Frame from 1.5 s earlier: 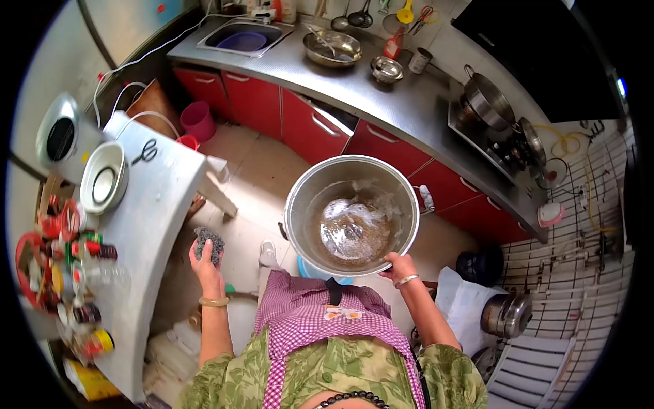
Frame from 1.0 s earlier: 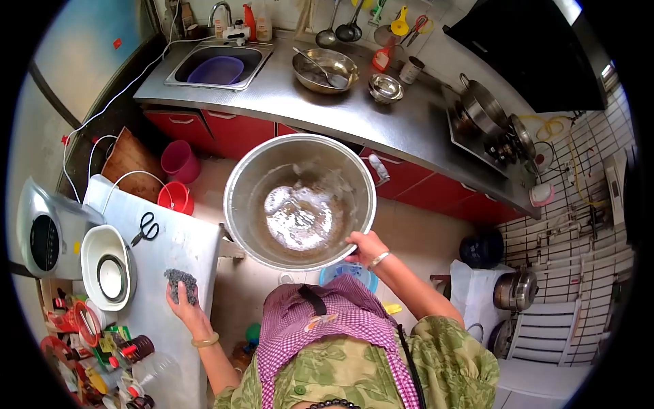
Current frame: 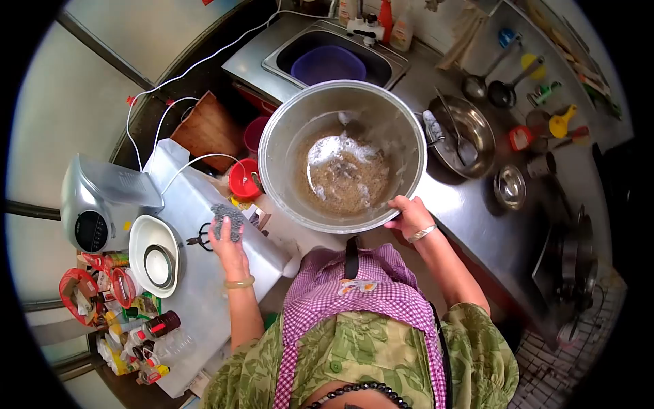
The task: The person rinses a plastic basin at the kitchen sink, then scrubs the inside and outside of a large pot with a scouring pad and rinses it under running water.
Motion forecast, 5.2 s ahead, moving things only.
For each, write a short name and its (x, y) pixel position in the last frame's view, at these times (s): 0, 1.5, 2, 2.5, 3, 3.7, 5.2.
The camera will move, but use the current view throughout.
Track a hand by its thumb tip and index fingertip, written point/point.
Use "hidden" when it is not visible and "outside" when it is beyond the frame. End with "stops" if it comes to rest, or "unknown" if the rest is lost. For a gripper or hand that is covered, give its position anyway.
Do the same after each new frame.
large metal pot: (342, 156) (324, 50) (308, 32) (315, 33) (316, 41) (319, 27) (318, 35)
black faucet lever: (366, 28) (366, 28) (366, 28) (366, 28) (366, 28) (377, 23) (379, 19)
left hand: (225, 219)/(216, 216) (276, 49)/(273, 54) (278, 9)/(270, 14) (302, 2)/(293, 5) (303, 9)/(294, 12) (293, 17)/(286, 17) (293, 13)/(291, 10)
right hand: (393, 200)/(388, 198) (354, 76)/(352, 80) (332, 65)/(329, 68) (320, 77)/(314, 80) (326, 86)/(326, 97) (381, 24)/(378, 25) (342, 83)/(342, 84)

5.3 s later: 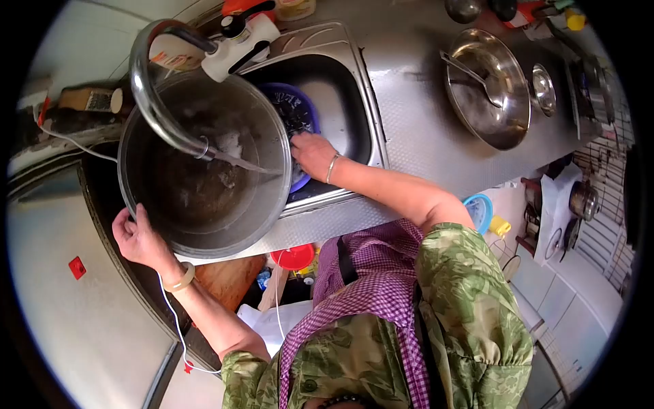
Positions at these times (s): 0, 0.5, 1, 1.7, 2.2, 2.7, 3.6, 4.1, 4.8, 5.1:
large metal pot: (204, 164) (204, 166) (204, 165) (202, 167) (201, 167) (193, 189) (154, 266) (161, 250) (149, 253) (148, 252)
left hand: (139, 206)/(131, 210) (144, 215)/(136, 219) (144, 215)/(137, 220) (143, 213)/(136, 218) (143, 216)/(135, 221) (126, 249)/(120, 248) (149, 319)/(148, 312) (160, 319)/(160, 314) (165, 313)/(167, 303) (171, 313)/(172, 307)
right hand: (301, 158)/(298, 155) (278, 160)/(275, 154) (272, 163)/(267, 160) (331, 138)/(333, 134) (296, 121)/(300, 101) (264, 106)/(266, 89) (126, 230)/(115, 201) (119, 214)/(117, 191) (144, 240)/(143, 221) (153, 224)/(154, 204)

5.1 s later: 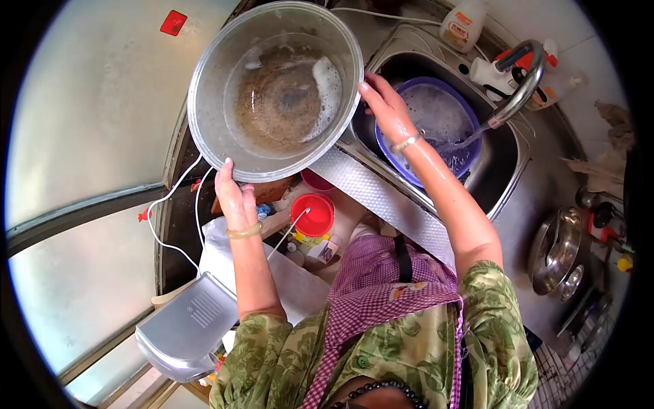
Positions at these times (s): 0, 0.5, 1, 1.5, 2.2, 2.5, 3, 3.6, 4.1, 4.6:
purple plastic basin: (433, 129) (433, 129) (430, 132) (439, 132) (431, 134) (436, 133) (448, 142) (470, 169) (458, 212) (423, 236)
left hand: (228, 160)/(228, 156) (275, 199)/(277, 187) (416, 122)/(408, 115) (411, 113)/(401, 94) (392, 108)/(383, 102) (394, 108)/(389, 103) (403, 126)/(400, 123) (411, 161)/(410, 160) (398, 198)/(402, 189) (334, 214)/(340, 206)
right hand: (361, 87)/(364, 77) (463, 157)/(463, 152) (455, 136)/(461, 132) (542, 97)/(546, 94) (481, 148)/(487, 150) (465, 150)/(469, 152) (483, 149)/(484, 147) (507, 167)/(510, 172) (505, 208)/(505, 209) (511, 227)/(514, 219)

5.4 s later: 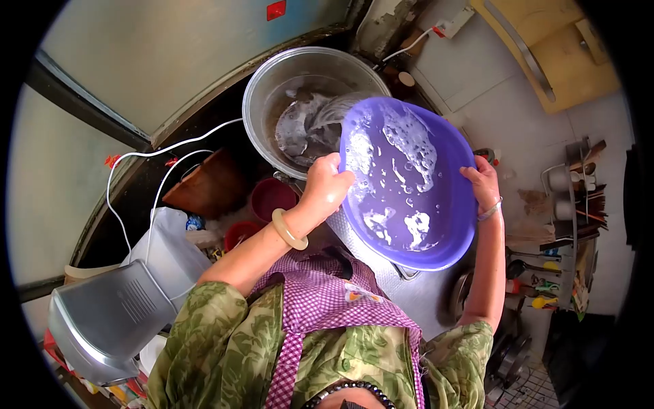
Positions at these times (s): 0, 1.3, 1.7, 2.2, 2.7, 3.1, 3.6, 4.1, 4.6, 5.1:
purple plastic basin: (409, 184) (421, 145) (418, 120) (415, 105) (480, 126) (495, 146) (509, 274) (430, 328) (441, 295) (445, 297)
left hand: (350, 175)/(353, 173) (349, 159)/(344, 163) (353, 156)/(344, 166) (356, 152)/(348, 168) (365, 173)/(356, 171) (364, 176)/(357, 171) (368, 185)/(362, 173) (366, 183)/(362, 173) (362, 185)/(364, 166) (255, 98)/(236, 96)
right hand: (463, 168)/(463, 163) (469, 103)/(467, 102) (450, 61)/(449, 61) (447, 43)/(448, 41) (556, 112)/(554, 104) (559, 180)/(567, 183) (518, 327)/(521, 324) (420, 367)/(423, 366) (433, 333)/(428, 328) (422, 193)/(418, 189)

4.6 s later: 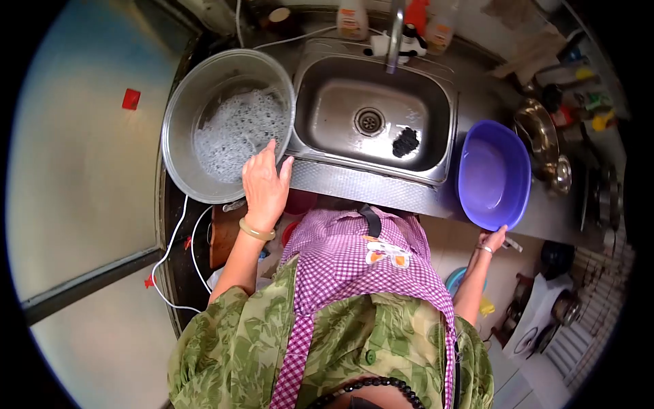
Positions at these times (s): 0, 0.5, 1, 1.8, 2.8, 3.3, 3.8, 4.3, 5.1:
large metal pot: (229, 126) (235, 127) (237, 130) (318, 113) (344, 111) (347, 111) (346, 112) (328, 120) (330, 133)
left hand: (286, 159)/(272, 142) (170, 172)/(164, 179) (176, 150)/(173, 151) (244, 127)/(241, 122) (296, 132)/(294, 133) (301, 134)/(296, 138) (297, 134)/(293, 136) (264, 125)/(261, 119) (266, 115)/(266, 109)
right hand: (507, 224)/(500, 221) (356, 109)/(355, 105) (281, 86)/(287, 80) (391, 68)/(390, 64) (394, 61)/(398, 60) (395, 59)/(401, 58) (395, 60)/(402, 60) (395, 68)/(398, 67) (411, 101)/(412, 101)

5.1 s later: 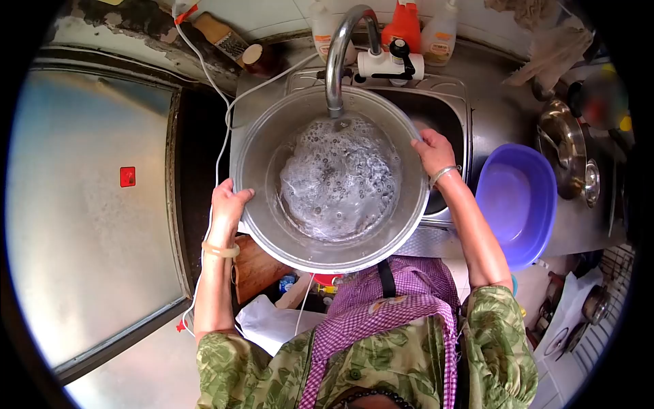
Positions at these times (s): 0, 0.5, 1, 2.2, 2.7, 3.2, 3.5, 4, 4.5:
large metal pot: (331, 179) (334, 167) (337, 151) (344, 151) (331, 155) (318, 154) (317, 155) (320, 160) (326, 162)
steel wool scouring pad: hidden hidden hidden (438, 145) (351, 124) (308, 154) (326, 125) (330, 200) (367, 211)
left hand: (250, 192)/(250, 183) (258, 158)/(258, 149) (265, 138)/(265, 128) (260, 170)/(259, 171) (266, 172)/(257, 164) (267, 175)/(260, 163) stops
right hand: (412, 141)/(414, 138) (415, 150)/(419, 153) (417, 145)/(422, 149) (431, 146)/(450, 133) (359, 139)/(346, 129) (314, 172)/(305, 166) (339, 136)/(325, 132) (329, 209)/(319, 196) (371, 217)/(353, 205)

